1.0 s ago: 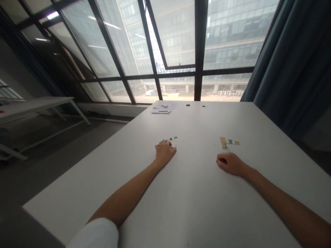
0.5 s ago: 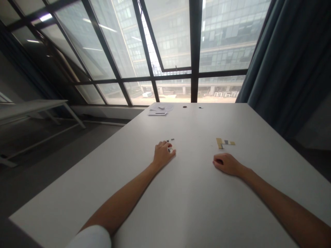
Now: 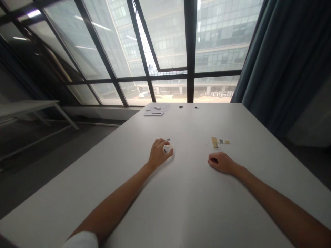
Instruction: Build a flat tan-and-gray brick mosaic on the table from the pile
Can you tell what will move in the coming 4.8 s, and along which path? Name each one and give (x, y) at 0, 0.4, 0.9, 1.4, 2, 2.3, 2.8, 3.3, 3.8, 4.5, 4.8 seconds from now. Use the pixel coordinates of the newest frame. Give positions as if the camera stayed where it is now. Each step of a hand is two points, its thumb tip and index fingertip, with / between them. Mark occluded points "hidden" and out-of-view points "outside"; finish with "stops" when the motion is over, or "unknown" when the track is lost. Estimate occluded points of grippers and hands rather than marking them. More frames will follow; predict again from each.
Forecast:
small cream brick plate: (170, 147) (192, 152) (209, 152) stops
left hand: (170, 149)/(169, 146) (192, 156)/(192, 151) (208, 155)/(209, 149) stops
right hand: (210, 161)/(214, 164) (209, 160)/(208, 160) (211, 155)/(210, 149) stops

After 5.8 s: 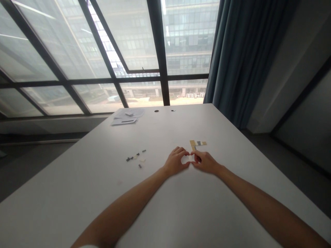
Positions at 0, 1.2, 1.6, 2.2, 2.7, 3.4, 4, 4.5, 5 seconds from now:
left hand: (189, 162)/(190, 157) (189, 162)/(190, 157) (189, 162)/(189, 157) (189, 161)/(191, 156) (189, 161)/(189, 156) (195, 164)/(194, 159) (195, 162)/(192, 159) (195, 160)/(193, 158) (195, 159)/(193, 158)
right hand: (193, 162)/(191, 157) (194, 163)/(191, 157) (194, 163)/(191, 157) (194, 162)/(191, 156) (192, 162)/(190, 156) (198, 163)/(196, 159) stops

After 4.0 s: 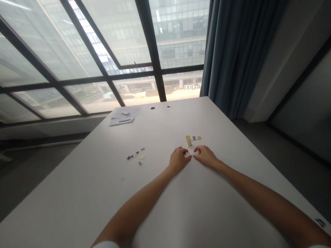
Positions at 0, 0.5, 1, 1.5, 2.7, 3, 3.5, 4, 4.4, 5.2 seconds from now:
left hand: (191, 156)/(189, 154) (191, 154)/(189, 152) (191, 153)/(190, 153) (191, 153)/(190, 152) (182, 147)/(183, 150) (181, 150)/(182, 151) stops
right hand: (195, 156)/(195, 153) (193, 154)/(194, 153) (194, 153)/(194, 152) (194, 153)/(194, 152) (198, 150)/(194, 151) (189, 170)/(186, 172) (190, 168)/(187, 172) stops

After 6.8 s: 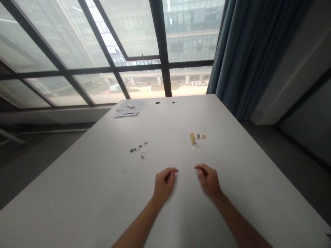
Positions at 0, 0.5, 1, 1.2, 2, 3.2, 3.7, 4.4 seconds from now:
small cream brick plate: (145, 151) (145, 151) (145, 151) (145, 151) (145, 151) (200, 156) (200, 159) (199, 154)
left hand: (173, 173)/(177, 173) (175, 168)/(178, 168) (158, 155)/(157, 151) (147, 151)/(140, 147) (146, 151)/(142, 151) (198, 161)/(199, 155) (198, 162)/(200, 157) (195, 158)/(197, 153)
right hand: (199, 169)/(194, 171) (195, 167)/(191, 167) (195, 168)/(190, 168) (194, 168)/(190, 169) (195, 168)/(190, 168) (203, 161)/(200, 153) (202, 162)/(200, 155) (200, 158)/(197, 152)

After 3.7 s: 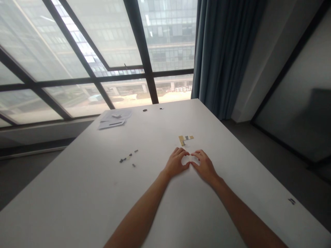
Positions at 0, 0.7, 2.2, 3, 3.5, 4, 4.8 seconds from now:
small cream brick plate: (190, 158) (188, 155) (186, 152) (186, 152) (186, 152) (185, 152) (187, 148)
left hand: (189, 162)/(190, 157) (186, 159)/(187, 153) (185, 157)/(185, 151) (185, 157)/(184, 152) (184, 158)/(184, 152) (184, 157)/(183, 152) (179, 154)/(181, 152)
right hand: (192, 162)/(190, 155) (190, 158)/(187, 153) (188, 157)/(185, 150) (188, 158)/(185, 152) (187, 157)/(185, 152) (187, 158)/(184, 151) (190, 151)/(187, 147)

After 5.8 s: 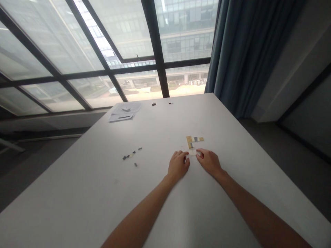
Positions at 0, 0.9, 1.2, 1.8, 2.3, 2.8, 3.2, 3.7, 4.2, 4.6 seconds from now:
left hand: (187, 159)/(190, 155) (188, 159)/(190, 154) (188, 159)/(190, 154) (187, 159)/(190, 154) (187, 159)/(190, 154) (187, 159)/(189, 154) (187, 159)/(189, 154) (187, 159)/(189, 154) (181, 153)/(184, 151) (175, 151)/(178, 149)
right hand: (198, 155)/(196, 152) (197, 154)/(196, 153) (197, 155)/(196, 153) (196, 155)/(195, 153) (196, 155)/(195, 153) (196, 155)/(195, 153) (197, 155)/(195, 153) (196, 154)/(195, 152) (194, 155)/(193, 157) (186, 179)/(187, 181)

